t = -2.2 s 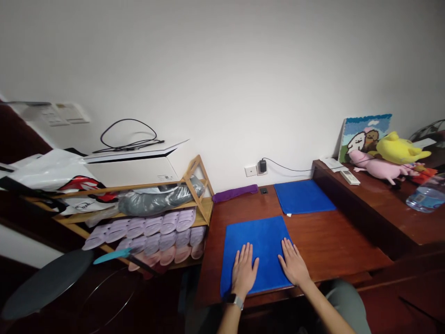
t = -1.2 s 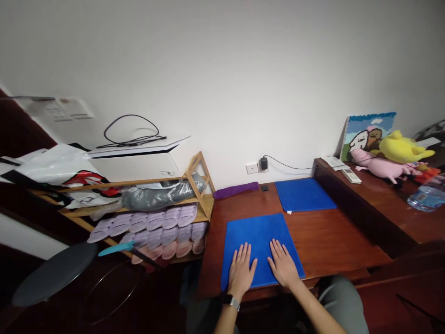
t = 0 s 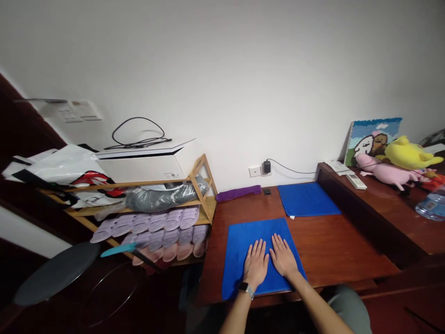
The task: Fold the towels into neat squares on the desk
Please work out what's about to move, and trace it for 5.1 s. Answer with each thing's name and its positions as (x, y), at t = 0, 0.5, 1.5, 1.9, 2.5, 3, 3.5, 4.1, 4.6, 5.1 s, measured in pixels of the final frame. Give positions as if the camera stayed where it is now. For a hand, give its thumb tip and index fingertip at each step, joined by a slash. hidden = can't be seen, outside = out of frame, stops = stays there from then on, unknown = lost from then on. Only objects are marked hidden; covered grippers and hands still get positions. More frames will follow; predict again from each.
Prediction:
left hand: (267, 255)/(266, 240) (238, 259)/(235, 245) (263, 241)/(262, 228) (242, 239)/(239, 228) (255, 233)/(256, 224) (243, 230)/(239, 221) (242, 230)/(239, 221) (244, 237)/(241, 227) (249, 239)/(247, 226) (223, 248)/(222, 236)
right hand: (271, 249)/(272, 237) (273, 248)/(275, 236) (276, 248)/(277, 236) (274, 237)/(274, 229) (272, 227)/(276, 218) stops

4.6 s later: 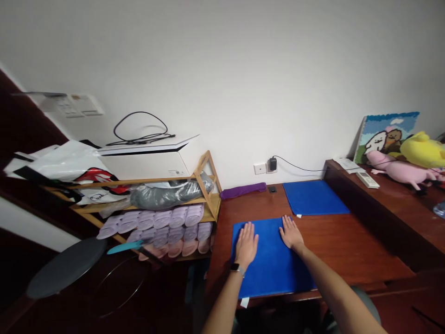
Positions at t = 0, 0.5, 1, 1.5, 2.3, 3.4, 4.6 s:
left hand: (255, 237)/(253, 225) (229, 246)/(227, 234) (272, 231)/(269, 222) (268, 226)/(267, 217) (275, 228)/(275, 218) (276, 249)/(275, 236) (239, 256)/(234, 243)
right hand: (280, 227)/(284, 217) (280, 227)/(284, 217) (280, 227)/(283, 217) (280, 226)/(283, 216) (280, 225)/(283, 217) (281, 232)/(279, 220) (282, 246)/(284, 234)

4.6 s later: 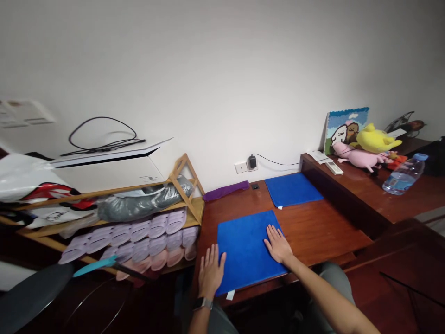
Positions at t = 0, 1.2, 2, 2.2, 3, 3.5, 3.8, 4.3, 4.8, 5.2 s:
blue towel: (250, 249) (250, 249) (256, 248) (264, 256) (295, 173) (289, 186) (290, 188) (292, 192) stops
left hand: (224, 255)/(219, 244) (217, 270)/(210, 256) (211, 295)/(224, 284) (216, 279)/(220, 269) (265, 160)/(265, 160) (278, 199)/(281, 200) (275, 204)/(280, 203) (240, 225)/(241, 222) (208, 237)/(210, 233) (209, 239)/(209, 234)
right hand: (264, 239)/(267, 227) (267, 255)/(271, 238) (304, 260)/(295, 254) (319, 251)/(308, 243) (329, 149)/(324, 149) (318, 188)/(313, 188) (319, 196)/(315, 194) (314, 202)/(310, 198) (257, 215)/(253, 216) (244, 198)/(242, 195)

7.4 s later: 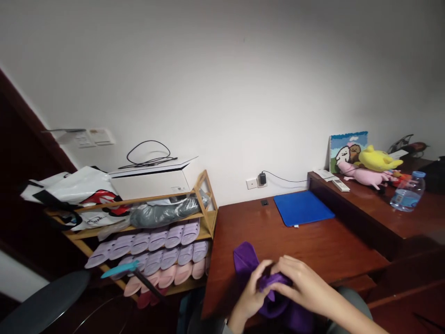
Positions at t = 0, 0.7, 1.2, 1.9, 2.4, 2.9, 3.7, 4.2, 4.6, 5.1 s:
purple towel: (268, 288) (339, 268) (293, 287) (277, 251) (277, 251) (278, 260) (276, 264) stops
left hand: (275, 290)/(275, 264) (246, 291)/(239, 290) (198, 271)/(191, 268) (236, 257)/(233, 247) (225, 285)/(220, 271) (225, 285)/(221, 271) (225, 280)/(221, 270) (233, 258)/(231, 247) (279, 233)/(278, 224) (232, 240)/(230, 232)

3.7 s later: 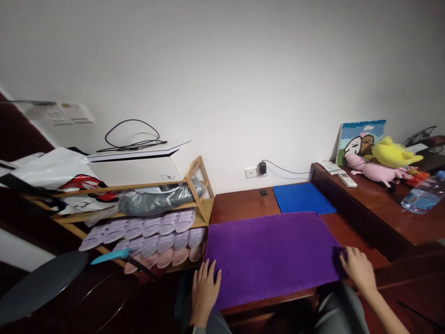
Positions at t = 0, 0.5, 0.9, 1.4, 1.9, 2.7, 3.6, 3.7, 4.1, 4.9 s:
left hand: (217, 271)/(215, 260) (227, 248)/(226, 237) (276, 226)/(275, 217) (227, 230)/(226, 221) (223, 233)/(223, 224) (223, 233)/(223, 223) (231, 253)/(229, 242) (222, 256)/(221, 244) (253, 269)/(254, 254) (228, 263)/(228, 250)
right hand: (340, 252)/(340, 249) (283, 241)/(281, 230) (296, 223)/(296, 215) (296, 224)/(296, 215) (298, 224)/(298, 215) (312, 222)/(313, 214) (308, 244)/(309, 233) (320, 243)/(322, 233) (269, 270)/(266, 252) (307, 249)/(306, 237)

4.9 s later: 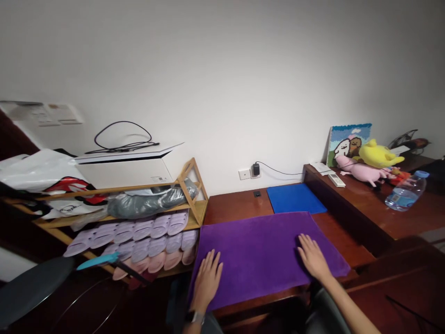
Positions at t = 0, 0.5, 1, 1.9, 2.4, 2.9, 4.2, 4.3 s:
purple towel: (263, 256) (263, 256) (263, 256) (267, 256) (261, 255) (260, 256) (229, 273) (225, 272)
left hand: (221, 266)/(221, 252) (217, 268)/(216, 253) (214, 246)/(213, 236) (238, 224)/(239, 221) unknown
right hand: (298, 249)/(298, 238) (303, 251)/(303, 239) (296, 235)/(294, 226) (309, 213)/(310, 216) (308, 212)/(307, 214) (304, 207)/(303, 209) (201, 234)/(201, 234) (201, 229)/(206, 229)

